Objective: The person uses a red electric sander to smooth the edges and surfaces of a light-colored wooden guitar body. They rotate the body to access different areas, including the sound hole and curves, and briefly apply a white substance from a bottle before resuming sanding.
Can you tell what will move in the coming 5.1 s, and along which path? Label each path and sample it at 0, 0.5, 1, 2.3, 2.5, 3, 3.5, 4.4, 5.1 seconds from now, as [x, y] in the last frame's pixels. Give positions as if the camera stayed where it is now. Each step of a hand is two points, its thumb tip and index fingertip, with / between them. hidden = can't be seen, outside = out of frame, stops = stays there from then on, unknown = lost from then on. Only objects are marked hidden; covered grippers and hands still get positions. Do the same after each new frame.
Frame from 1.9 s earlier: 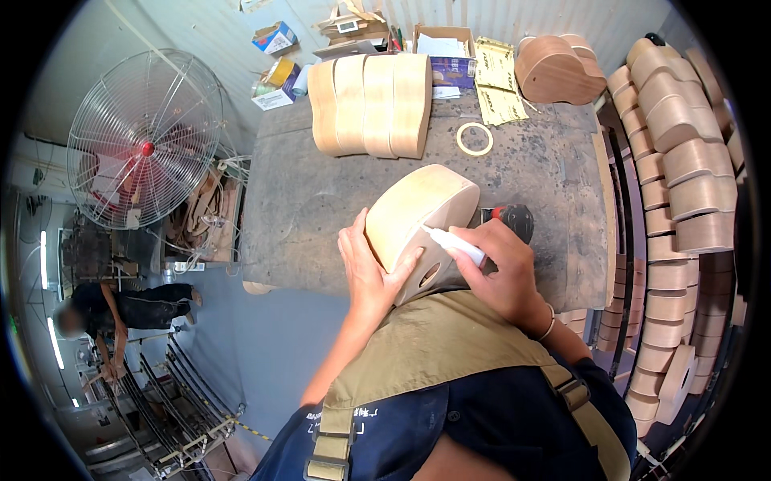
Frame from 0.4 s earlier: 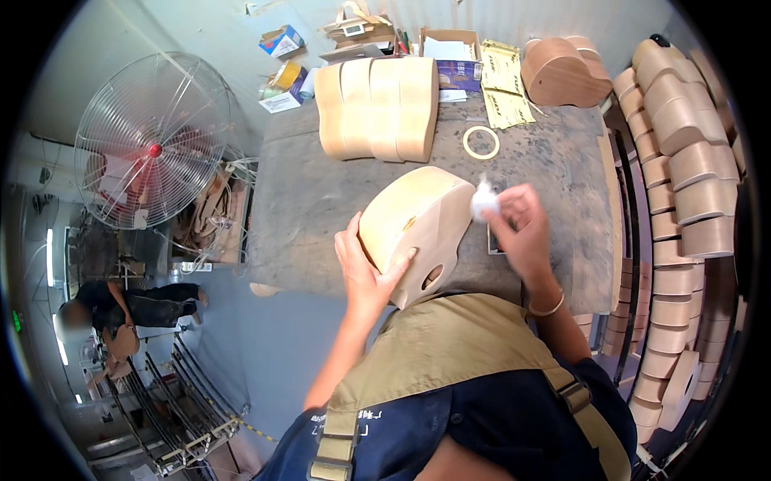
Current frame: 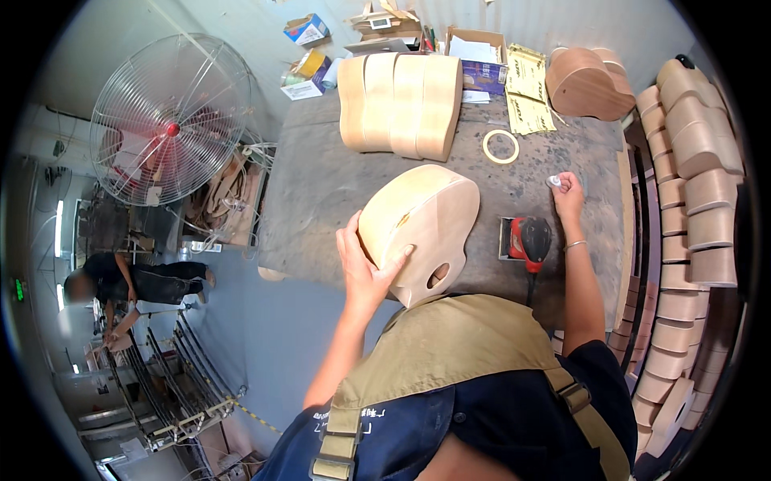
light wooden guitar body: [420, 228] [420, 229] [422, 230] [447, 262] [453, 260] [450, 253] [444, 253] [328, 307] [249, 398]
red and black electric sander: [526, 239] [526, 239] [520, 248] [477, 367] [512, 346] [509, 322] [497, 314] [471, 224] [273, 366]
left hand: [410, 251]/[359, 212] [407, 252]/[359, 214] [406, 244]/[368, 202] [456, 272]/[458, 213] [451, 270]/[451, 211] [447, 259]/[443, 202] [437, 262]/[431, 206] [298, 318]/[287, 309] [250, 387]/[236, 402]
right hand: [551, 182]/[555, 176] [553, 187]/[563, 178] [517, 232]/[543, 214] [506, 316]/[503, 274] [520, 307]/[529, 268] [506, 308]/[505, 276] [502, 309]/[506, 273] [477, 210]/[478, 183] [217, 313]/[213, 310]

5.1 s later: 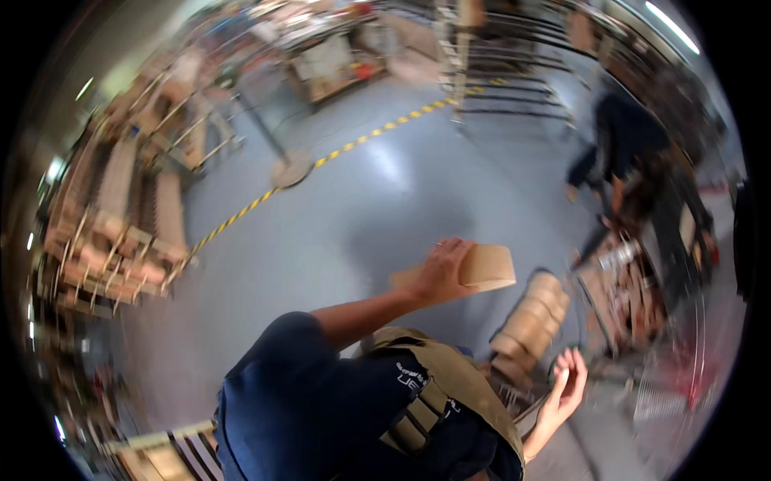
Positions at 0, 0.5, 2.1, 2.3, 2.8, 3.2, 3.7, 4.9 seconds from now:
light wooden guitar body: [464, 271] [457, 282] [618, 154] [626, 154] [641, 171] [649, 198] [650, 183] [673, 184]
left hand: [475, 288]/[474, 244] [475, 284]/[453, 251] [616, 128]/[608, 119] [623, 125]/[615, 120] [640, 141]/[632, 137] [621, 179]/[621, 182] [637, 163]/[647, 165] [677, 160]/[674, 157]
right hand: [563, 380]/[572, 364] [682, 289]/[671, 301] [622, 188]/[620, 191] [633, 186]/[629, 187] [650, 187]/[648, 193] [660, 209]/[655, 215] [653, 197]/[651, 216] [677, 207]/[673, 217]

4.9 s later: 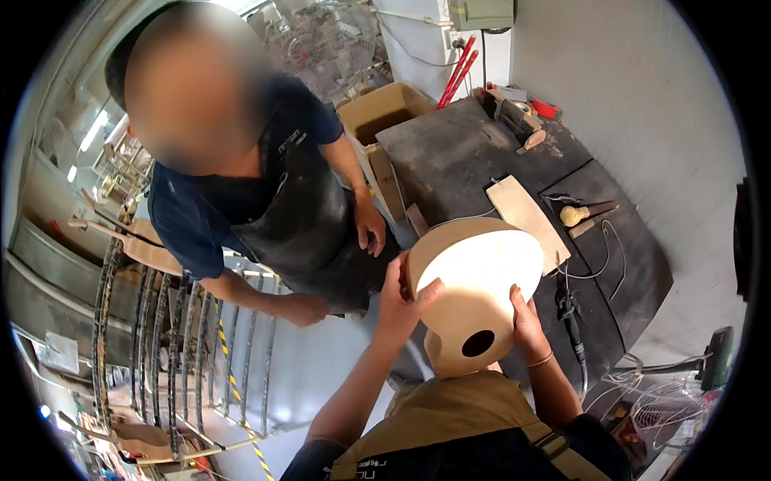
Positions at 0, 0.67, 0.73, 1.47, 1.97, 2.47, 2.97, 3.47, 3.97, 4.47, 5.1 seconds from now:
light wooden guitar body: [473, 289] [493, 289] [495, 291] [490, 315] [450, 324] [431, 335] [489, 336] [500, 343] [501, 324] [516, 323] [536, 319]
left hand: [444, 283]/[420, 255] [447, 268]/[443, 245] [451, 269]/[447, 247] [466, 312]/[468, 275] [438, 350]/[409, 300] [427, 360]/[388, 323] [471, 363]/[458, 303] [474, 355]/[467, 301] [482, 343]/[461, 293] [516, 352]/[517, 314] [513, 329]/[531, 299]
right hand: [513, 289]/[510, 274] [523, 304]/[541, 263] [524, 307]/[546, 263] [510, 344]/[543, 277] [469, 353]/[475, 277] [453, 358]/[442, 285] [497, 371]/[527, 298] [527, 384]/[563, 342] [540, 344]/[563, 283] [489, 350]/[486, 296] [479, 365]/[494, 338]

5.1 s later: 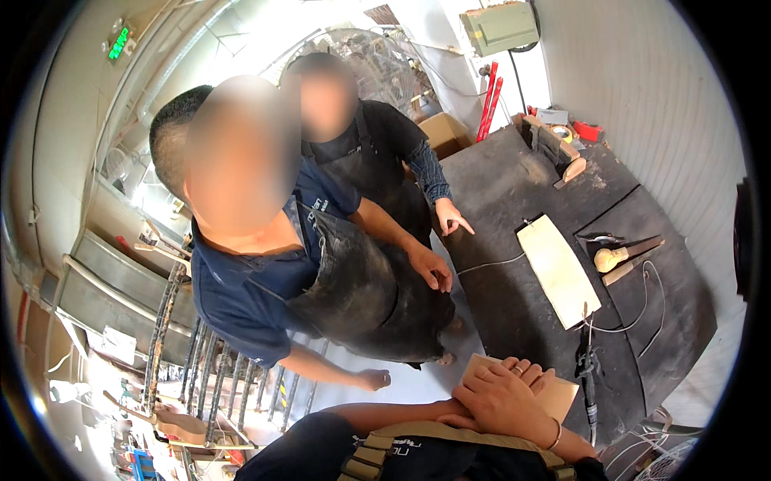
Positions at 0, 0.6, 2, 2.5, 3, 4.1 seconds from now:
left hand: [492, 393]/[524, 363] [458, 386]/[494, 360] [459, 387]/[488, 371] [461, 386]/[486, 372] [442, 412]/[468, 389] [466, 409]/[499, 382]

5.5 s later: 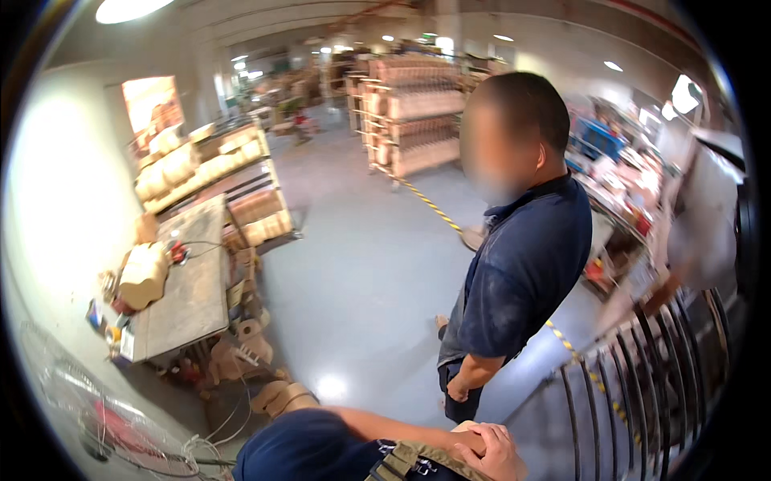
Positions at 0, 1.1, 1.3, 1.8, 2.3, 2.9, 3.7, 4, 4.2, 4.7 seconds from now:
light wooden guitar body: [470, 439] [356, 274] [344, 242] [333, 218] [335, 189] [327, 178] [322, 191] stops
left hand: [464, 473]/[485, 464] [354, 276]/[335, 262] [344, 238]/[328, 229] [309, 220]/[309, 225] [307, 183]/[315, 191] [304, 179]/[308, 187] [309, 206]/[307, 212] [303, 206]/[306, 213] [300, 205]/[305, 211] [308, 200]/[304, 204]
right hand: [462, 449]/[470, 430] [370, 291]/[371, 263] [369, 256]/[364, 234] [353, 202]/[355, 200] [358, 177]/[361, 182] [342, 168]/[343, 173] [332, 174]/[332, 179] stops

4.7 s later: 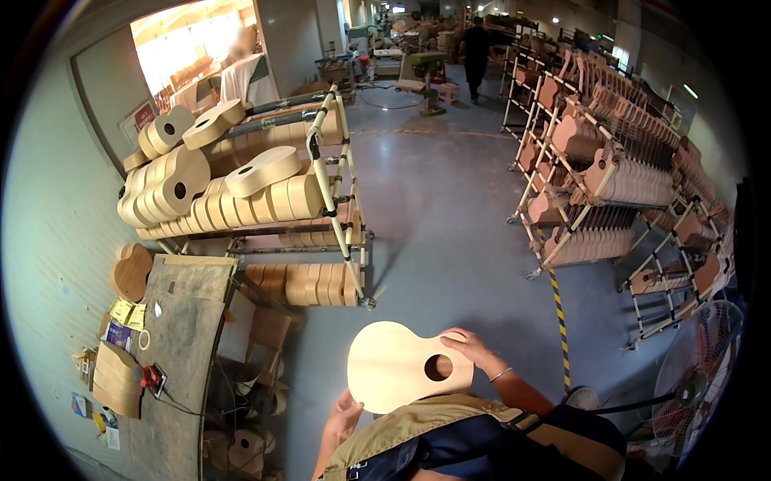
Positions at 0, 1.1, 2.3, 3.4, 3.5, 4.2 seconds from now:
light wooden guitar body: [404, 367] [401, 362] [411, 349] [363, 374] [359, 376] [248, 407]
left hand: [365, 405]/[362, 381] [373, 410]/[362, 380] [381, 395]/[371, 367] [315, 399]/[325, 396] [312, 403]/[321, 398] [237, 452]/[228, 444]
right hand: [440, 340]/[440, 337] [438, 336]/[438, 332] [448, 323]/[446, 321] [397, 340]/[394, 336] [392, 341]/[389, 337] [262, 355]/[262, 360]

